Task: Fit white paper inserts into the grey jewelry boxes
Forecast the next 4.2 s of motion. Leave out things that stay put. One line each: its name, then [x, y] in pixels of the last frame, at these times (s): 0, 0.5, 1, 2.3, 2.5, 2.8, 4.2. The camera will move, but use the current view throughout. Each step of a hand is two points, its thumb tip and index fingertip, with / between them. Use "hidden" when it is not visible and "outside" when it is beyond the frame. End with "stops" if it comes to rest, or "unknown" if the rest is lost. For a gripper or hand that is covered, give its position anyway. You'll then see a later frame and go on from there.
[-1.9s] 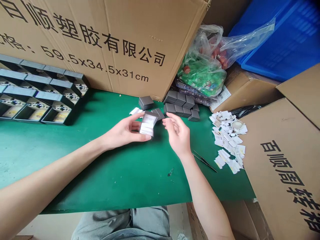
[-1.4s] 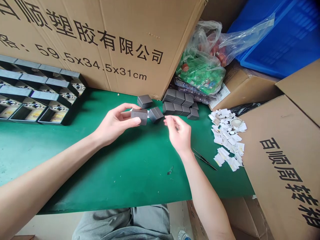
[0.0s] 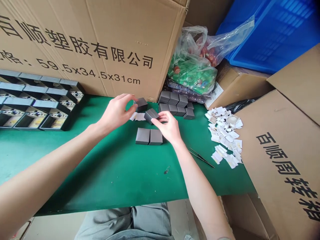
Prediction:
grey jewelry box: [156, 137] [156, 137] [156, 137] [156, 137] [156, 137] [157, 136] [187, 107]
grey jewelry box: [151, 116] [177, 122] [175, 119] [177, 120] [176, 120] [178, 122] [203, 115]
grey jewelry box: [141, 104] [158, 102] [171, 108] [168, 103] [168, 103] [168, 103] hidden
left hand: [136, 107]/[139, 105] [161, 108]/[156, 101] [167, 113]/[172, 105] [162, 139]/[157, 124] [154, 144]/[153, 123] [152, 145]/[151, 127] [183, 109]/[182, 104]
right hand: [153, 120]/[158, 117] [182, 117]/[180, 121] [174, 112]/[171, 109] [176, 125]/[179, 123] [174, 126]/[175, 120] [177, 126]/[175, 122] [202, 119]/[201, 112]

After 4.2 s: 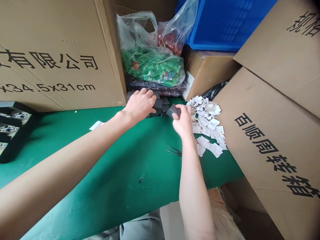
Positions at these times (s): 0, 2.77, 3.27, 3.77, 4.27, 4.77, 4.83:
grey hinged jewelry box: hidden outside outside outside outside outside [63, 138]
right hand: [176, 115]/[174, 108] [133, 133]/[127, 128] [132, 134]/[126, 128] [132, 134]/[127, 128] [132, 135]/[126, 129] [121, 135]/[119, 132] [115, 134]/[115, 133]

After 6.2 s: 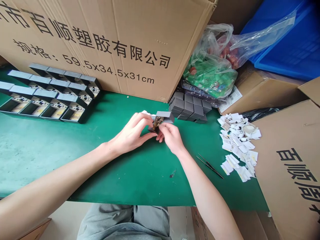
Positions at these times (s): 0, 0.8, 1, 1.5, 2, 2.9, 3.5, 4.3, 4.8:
grey hinged jewelry box: [159, 122] [160, 125] [159, 125] [161, 128] [159, 123] [158, 123] [156, 123] [159, 129] [161, 137]
left hand: [154, 133]/[152, 129] [158, 139]/[152, 123] [157, 139]/[153, 124] [159, 141]/[154, 130] [158, 137]/[151, 119] [158, 137]/[155, 114] [157, 136]/[154, 107] [161, 140]/[160, 119] [161, 150]/[164, 127]
right hand: [157, 125]/[158, 133] [158, 126]/[160, 135] [158, 128]/[158, 134] [158, 129]/[155, 130] [159, 126]/[158, 131] [162, 122]/[158, 124] [164, 120]/[159, 122] [229, 126]/[227, 123] [217, 135]/[220, 139]

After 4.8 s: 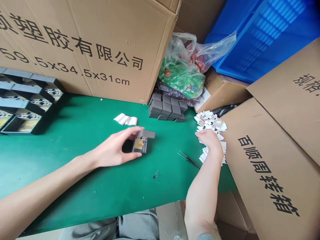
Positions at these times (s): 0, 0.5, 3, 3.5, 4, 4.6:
grey hinged jewelry box: [142, 141] [145, 145] [128, 122] [128, 121] [127, 121] [130, 124]
white folded paper insert: [126, 120] [123, 120] [126, 127] stops
left hand: [141, 155]/[144, 130] [143, 157]/[143, 133] [129, 129]/[125, 117] [129, 129]/[125, 117] [128, 128]/[123, 115] [131, 134]/[129, 116]
right hand: [194, 133]/[197, 136] [130, 131]/[128, 118] unknown

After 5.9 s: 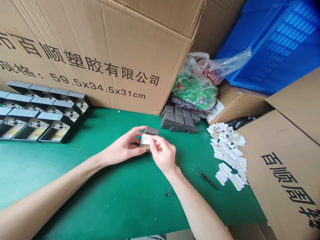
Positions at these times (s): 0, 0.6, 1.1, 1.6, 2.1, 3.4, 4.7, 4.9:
left hand: [148, 149]/[148, 128] [149, 151]/[150, 130] [149, 151]/[150, 130] [150, 151]/[151, 131] [149, 153]/[151, 131] [148, 143]/[145, 132] [143, 143]/[146, 131] [143, 143]/[146, 131]
right hand: [153, 140]/[150, 139] [153, 141]/[150, 143] [151, 141]/[148, 138] [148, 142]/[148, 139] [149, 141]/[148, 140] [145, 147]/[141, 142] [142, 147]/[142, 135] [142, 147]/[142, 135]

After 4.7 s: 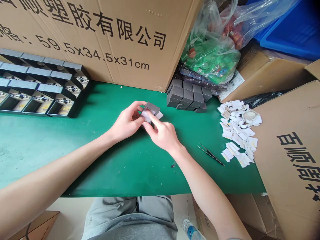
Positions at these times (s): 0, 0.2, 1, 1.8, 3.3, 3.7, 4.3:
right hand: [145, 124]/[145, 111] [146, 124]/[145, 111] [148, 123]/[148, 112] [149, 124]/[149, 112] [154, 125]/[145, 114] stops

